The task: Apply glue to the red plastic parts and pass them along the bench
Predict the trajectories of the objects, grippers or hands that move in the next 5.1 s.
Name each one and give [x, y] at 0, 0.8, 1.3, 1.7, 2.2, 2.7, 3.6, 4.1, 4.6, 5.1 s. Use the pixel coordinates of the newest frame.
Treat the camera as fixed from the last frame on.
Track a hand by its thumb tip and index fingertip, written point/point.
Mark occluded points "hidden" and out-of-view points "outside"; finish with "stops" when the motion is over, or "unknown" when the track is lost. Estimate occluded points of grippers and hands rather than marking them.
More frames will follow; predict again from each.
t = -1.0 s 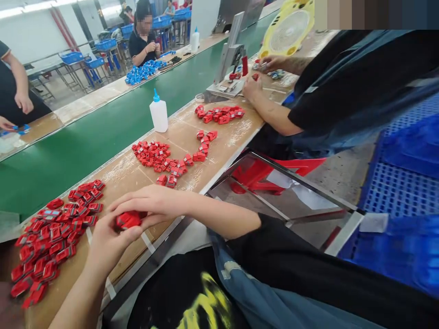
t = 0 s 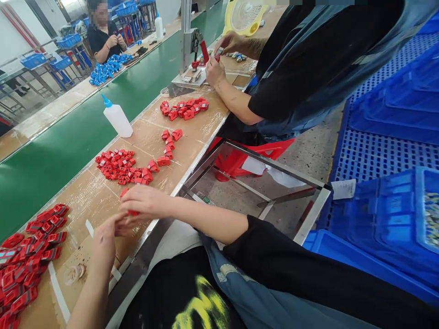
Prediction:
bunch of red toy car bodies: [154, 165] [165, 139] hidden hidden hidden hidden hidden hidden hidden hidden
thin glue stick: hidden hidden hidden hidden [74, 273] [65, 252] [64, 254] [76, 255] hidden hidden
red toy car body: hidden hidden hidden hidden [54, 253] [63, 262] [64, 260] [48, 259] [57, 246] [68, 245]
right hand: [129, 221]/[122, 210] [169, 154]/[165, 135] [105, 218]/[115, 216] [62, 279]/[88, 257] [70, 275]/[83, 266] [61, 246]/[77, 244] [61, 250]/[77, 247] [78, 246]/[96, 235] [115, 195]/[115, 194] [52, 250]/[52, 244]

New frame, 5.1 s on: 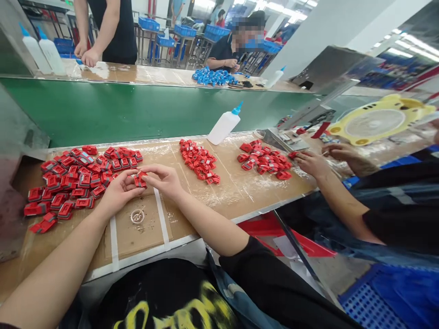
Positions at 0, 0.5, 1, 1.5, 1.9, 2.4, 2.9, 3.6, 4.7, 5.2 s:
red toy car body: [140, 181] [140, 183] [136, 182] [134, 182] [137, 185] [131, 180] [135, 182] [266, 179] stops
red toy car body: hidden hidden hidden hidden hidden hidden hidden hidden [147, 151] [127, 193]
left hand: [144, 189]/[140, 173] [144, 189]/[143, 173] [143, 185]/[143, 175] [145, 186]/[141, 174] [146, 192]/[146, 177] [145, 185]/[143, 176] [149, 187]/[145, 182] [140, 180]/[141, 174] [148, 160]/[150, 150] [134, 201]/[128, 183]
right hand: [142, 177]/[139, 171] [143, 181]/[136, 178] [139, 195]/[132, 167] [144, 193]/[133, 181] [147, 189]/[139, 182] [140, 198]/[131, 174] [141, 194]/[129, 179] [207, 179]/[213, 156] [158, 189]/[161, 181] [135, 209]/[144, 208]

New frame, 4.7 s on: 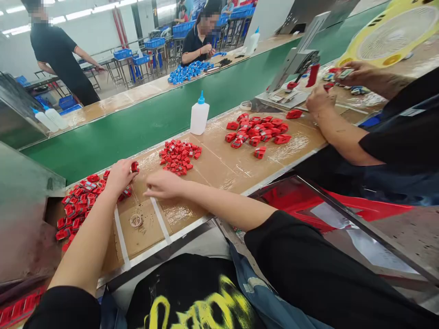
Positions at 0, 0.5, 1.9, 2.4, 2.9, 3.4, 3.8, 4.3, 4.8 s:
red toy car body: [134, 167] [127, 205] [130, 204] [126, 202] [134, 192] [137, 195] [134, 193] [133, 193] [209, 170]
left hand: [137, 174]/[136, 165] [133, 210]/[127, 197] [134, 210]/[128, 197] [129, 206]/[123, 195] [134, 197]/[132, 183] [134, 202]/[133, 186] [133, 198]/[132, 187] [135, 197]/[132, 185] [133, 195]/[127, 186]
right hand: [146, 195]/[151, 188] [133, 216]/[142, 214] [131, 206]/[144, 207] [170, 180]/[174, 175] [150, 180]/[145, 177] [132, 195]/[130, 190] [132, 204]/[123, 190] [129, 203]/[120, 188] [194, 177]/[199, 165]

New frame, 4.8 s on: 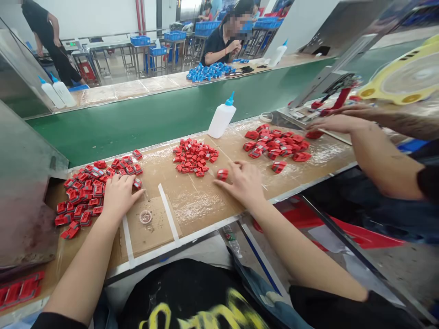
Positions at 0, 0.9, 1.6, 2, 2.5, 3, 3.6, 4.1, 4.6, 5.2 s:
thin glue stick: hidden [147, 193] [145, 195] [146, 192] [150, 196] [148, 199] [146, 203] hidden hidden hidden
red toy car body: [222, 175] [251, 156] stops
red toy car body: [136, 184] [137, 200] [137, 200] [138, 198] [125, 174] [132, 178] [140, 184] [145, 186] stops
small red plastic piece: hidden hidden hidden hidden hidden hidden [156, 171] [141, 182] stops
left hand: [143, 188]/[138, 178] [142, 208]/[135, 198] [143, 206]/[134, 197] [143, 205]/[133, 195] [119, 174]/[124, 174] [131, 182]/[130, 172] [139, 189]/[137, 175] [144, 190]/[143, 178] [143, 188]/[144, 178] [146, 192]/[144, 179]
right hand: [212, 180]/[219, 167] [150, 187]/[162, 193] [148, 188]/[159, 194] [149, 186]/[160, 192] [152, 199]/[160, 196] [180, 172]/[178, 169] [154, 164]/[152, 169] [142, 183]/[138, 179] [143, 186]/[134, 181] [144, 187]/[135, 183]

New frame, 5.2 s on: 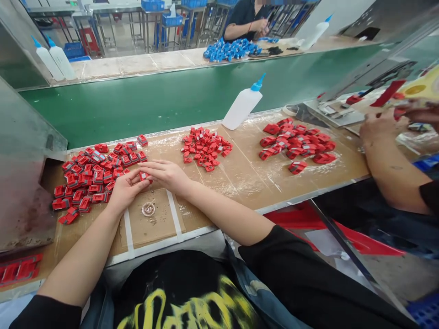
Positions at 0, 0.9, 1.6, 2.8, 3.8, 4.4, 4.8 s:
red toy car body: [145, 177] [145, 179] [262, 160] stops
red toy car body: hidden hidden [144, 145] [143, 188] [147, 173] [150, 176] [151, 176]
left hand: [150, 183]/[148, 168] [157, 180]/[154, 169] [153, 152]/[151, 136] [150, 197]/[144, 182] [155, 179]/[149, 163] [155, 184]/[151, 169] [152, 178]/[155, 170]
right hand: [148, 178]/[138, 173] [152, 187]/[141, 170] [156, 198]/[166, 196] [149, 180]/[160, 186] [185, 161]/[186, 161] [149, 176]/[149, 170] [152, 183]/[152, 178]

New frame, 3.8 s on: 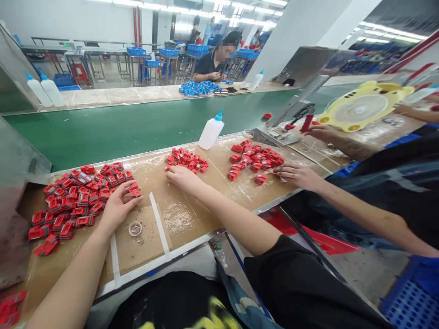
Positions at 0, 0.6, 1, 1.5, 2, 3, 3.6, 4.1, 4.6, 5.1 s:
red toy car body: [134, 191] [138, 194] [139, 194] [138, 197] [146, 201] [231, 183] stops
red toy car body: hidden hidden hidden hidden hidden [127, 205] [128, 207] [129, 205] [123, 201] [134, 189]
left hand: [142, 197]/[136, 181] [142, 202]/[138, 187] [139, 196]/[142, 188] [145, 202]/[142, 189] [150, 200]/[149, 192] [134, 212]/[129, 190] [134, 213]/[130, 190] [135, 213]/[130, 190] [131, 206]/[126, 191] [142, 194]/[137, 181]
right hand: [169, 178]/[170, 179] [136, 194]/[136, 189] [139, 201]/[139, 195] [140, 213]/[128, 190] [142, 211]/[134, 195] [139, 224]/[152, 225] [137, 199]/[148, 205] [137, 200]/[149, 205] [137, 217]/[153, 219] [165, 171]/[167, 170]

